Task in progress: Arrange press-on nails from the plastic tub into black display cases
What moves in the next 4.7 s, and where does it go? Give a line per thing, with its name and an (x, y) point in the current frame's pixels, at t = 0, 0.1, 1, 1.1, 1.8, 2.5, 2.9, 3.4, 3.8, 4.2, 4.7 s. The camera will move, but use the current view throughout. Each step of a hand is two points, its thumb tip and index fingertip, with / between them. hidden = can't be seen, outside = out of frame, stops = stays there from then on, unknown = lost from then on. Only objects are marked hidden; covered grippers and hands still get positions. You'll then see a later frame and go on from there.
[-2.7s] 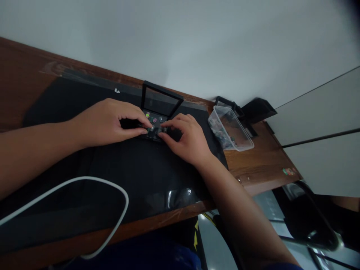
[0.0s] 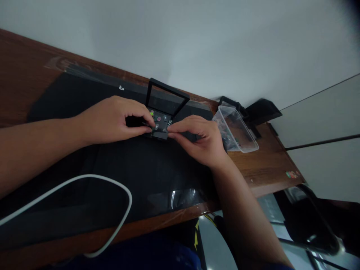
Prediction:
left hand: (151, 128)/(152, 128) (151, 129)/(154, 128) (151, 129)/(158, 115) (151, 129)/(158, 117) (151, 128)/(155, 122) (151, 128)/(158, 117) (152, 125)/(156, 116) (154, 126)/(157, 119) stops
right hand: (167, 134)/(165, 134) (169, 132)/(165, 131) (166, 125)/(160, 121) (165, 128)/(163, 123) (162, 126)/(164, 124) (161, 130)/(163, 126) (163, 125)/(163, 120) (192, 95)/(194, 82) (175, 111)/(183, 130) (172, 118)/(175, 134) (169, 124)/(166, 120)

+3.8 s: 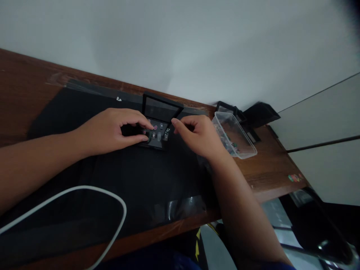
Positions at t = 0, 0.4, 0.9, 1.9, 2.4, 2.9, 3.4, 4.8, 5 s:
left hand: (148, 136)/(151, 130) (148, 136)/(152, 131) (147, 136)/(152, 130) (148, 136)/(150, 131) (148, 135)/(150, 132) (147, 135)/(150, 133) (148, 134)/(151, 131) (149, 135)/(151, 119) (150, 134)/(152, 114)
right hand: (170, 120)/(179, 138) (168, 126)/(172, 142) (165, 132)/(163, 127) (170, 132)/(164, 131) (172, 125)/(163, 122) (166, 130)/(164, 127) (166, 132)/(153, 128) stops

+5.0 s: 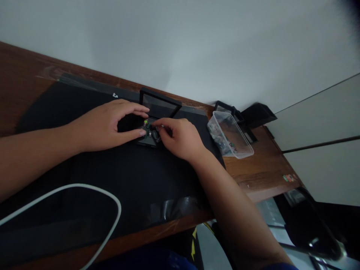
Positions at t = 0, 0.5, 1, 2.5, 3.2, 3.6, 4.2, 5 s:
left hand: (147, 132)/(150, 111) (147, 133)/(151, 112) (139, 115)/(149, 113) (141, 118)/(151, 118) (144, 122)/(150, 118) (143, 122)/(149, 112) (143, 120)/(148, 117) (142, 122)/(150, 123)
right hand: (161, 129)/(151, 126) (165, 126)/(158, 125) (160, 129)/(155, 126) (157, 134)/(153, 130) (157, 142)/(157, 140) (162, 140)/(157, 141) (161, 141)/(156, 141) (168, 136)/(159, 138)

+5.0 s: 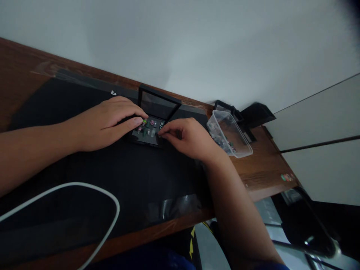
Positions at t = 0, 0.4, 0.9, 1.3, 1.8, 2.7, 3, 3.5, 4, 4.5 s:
black display case with colorful nails: (150, 127) (150, 127) (150, 127) (150, 127) (150, 127) (147, 129) (147, 125) (147, 127) (154, 126) (270, 133)
left hand: (141, 120)/(149, 121) (141, 120)/(148, 122) (142, 120)/(149, 123) (142, 120)/(149, 123) (137, 112)/(128, 108) (132, 94)/(140, 103) (143, 120)/(144, 108) (143, 145)/(142, 107) (146, 149)/(148, 92) (137, 124)/(144, 104)
right hand: (167, 135)/(158, 137) (173, 124)/(164, 124) (172, 135)/(163, 136) (171, 135)/(162, 136) (174, 126)/(168, 131) (161, 126)/(164, 128) (158, 141)/(159, 143) (151, 145)/(152, 132) (156, 148)/(154, 106) (251, 161)/(263, 108)

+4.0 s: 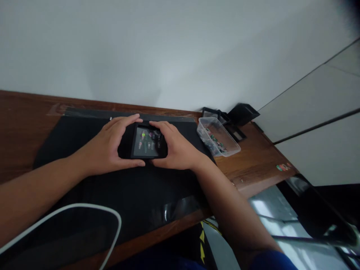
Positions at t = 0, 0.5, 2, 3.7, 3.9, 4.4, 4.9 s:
black display case with colorful nails: (147, 142) (227, 136) (236, 133) hidden (257, 145) stops
empty black display case: (237, 134) (237, 134) (237, 134) (237, 134) (237, 134) (238, 135) (267, 126)
left hand: (143, 162)/(139, 116) (134, 142)/(138, 123) (125, 136)/(130, 133) (126, 138)/(127, 132) (125, 137)/(127, 132) (123, 134)/(127, 131) (120, 128)/(125, 130)
right hand: (152, 160)/(145, 126) (223, 159)/(229, 115) (233, 136)/(243, 130) unknown

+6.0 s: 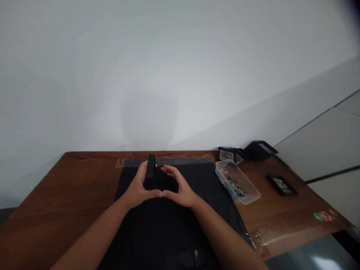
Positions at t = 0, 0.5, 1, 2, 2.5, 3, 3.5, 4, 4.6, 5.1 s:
empty black display case: (150, 172) (148, 173) (161, 183) (164, 191) (168, 199) (172, 197) (168, 185) (165, 182) (162, 183) (168, 175)
left hand: (159, 193)/(155, 162) (147, 182)/(157, 166) (163, 209)/(161, 169) (167, 220)/(165, 179) (169, 213)/(161, 180) (157, 197)/(169, 200) (158, 191)/(161, 168) (164, 193)/(160, 173) (163, 194)/(152, 177) (161, 194)/(152, 168)
right hand: (160, 195)/(163, 167) (158, 204)/(158, 172) (167, 191)/(164, 173) (164, 180)/(162, 177) (170, 185)/(166, 182) (177, 193)/(169, 200) (174, 191)/(177, 193) (164, 199)/(172, 200) (164, 200)/(167, 180) (177, 180)/(177, 166)

